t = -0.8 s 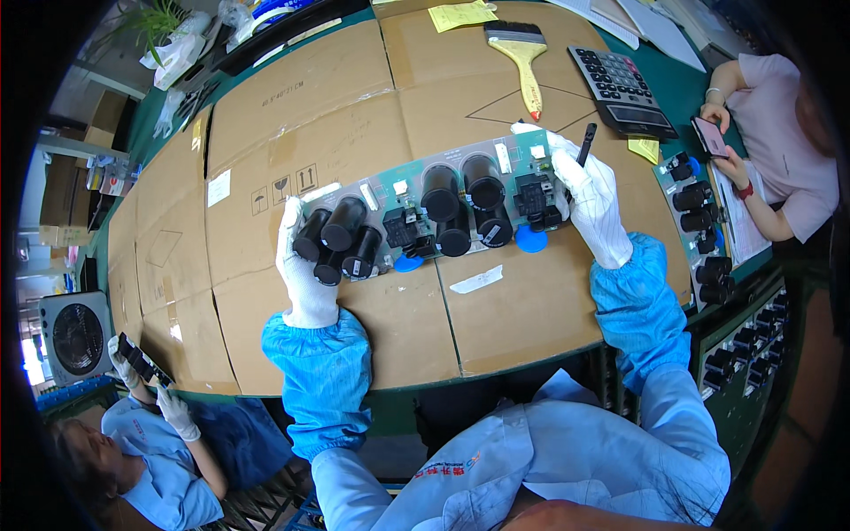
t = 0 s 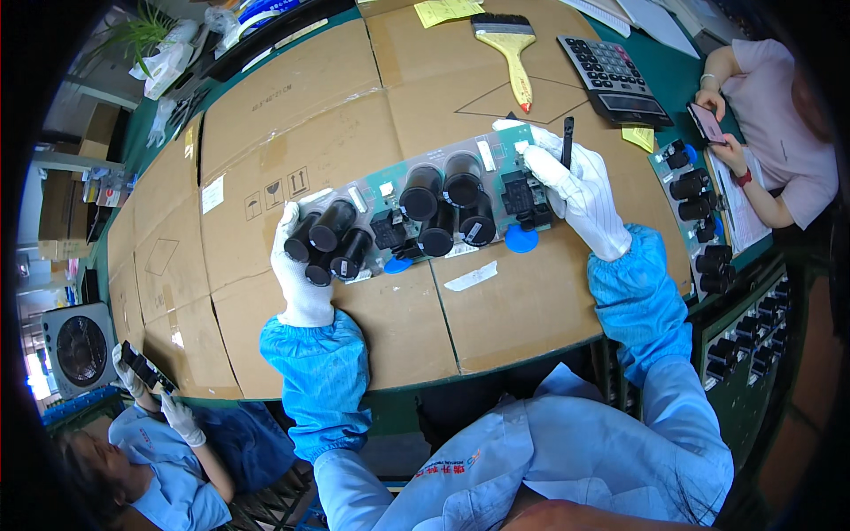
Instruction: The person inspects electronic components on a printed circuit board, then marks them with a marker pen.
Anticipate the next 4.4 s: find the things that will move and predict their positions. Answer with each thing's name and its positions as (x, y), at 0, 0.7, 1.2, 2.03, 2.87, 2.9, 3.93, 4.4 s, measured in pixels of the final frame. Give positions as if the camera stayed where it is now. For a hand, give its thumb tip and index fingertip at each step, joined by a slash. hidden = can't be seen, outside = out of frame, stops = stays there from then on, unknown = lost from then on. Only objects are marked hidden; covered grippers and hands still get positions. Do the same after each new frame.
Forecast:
green circuit board with capacitors: (422, 208) (421, 207) (419, 207) (419, 203) (430, 202) (434, 199) (444, 216) (428, 197)
black tweezers: (567, 143) (566, 139) (567, 137) (566, 138) (567, 126) (573, 126) (565, 122) (561, 121)
left hand: (286, 206)/(321, 195) (289, 206)/(312, 199) (289, 208)/(313, 201) (292, 205)/(323, 201) (303, 203)/(333, 198) (304, 202)/(335, 197) (365, 250)/(356, 224) (379, 251)/(322, 217)
right hand: (533, 161)/(512, 134) (538, 148)/(514, 134) (537, 147)/(513, 133) (536, 147)/(502, 129) (538, 141)/(502, 127) (544, 139)/(509, 125) (545, 135)/(508, 142) (551, 126)/(519, 144)

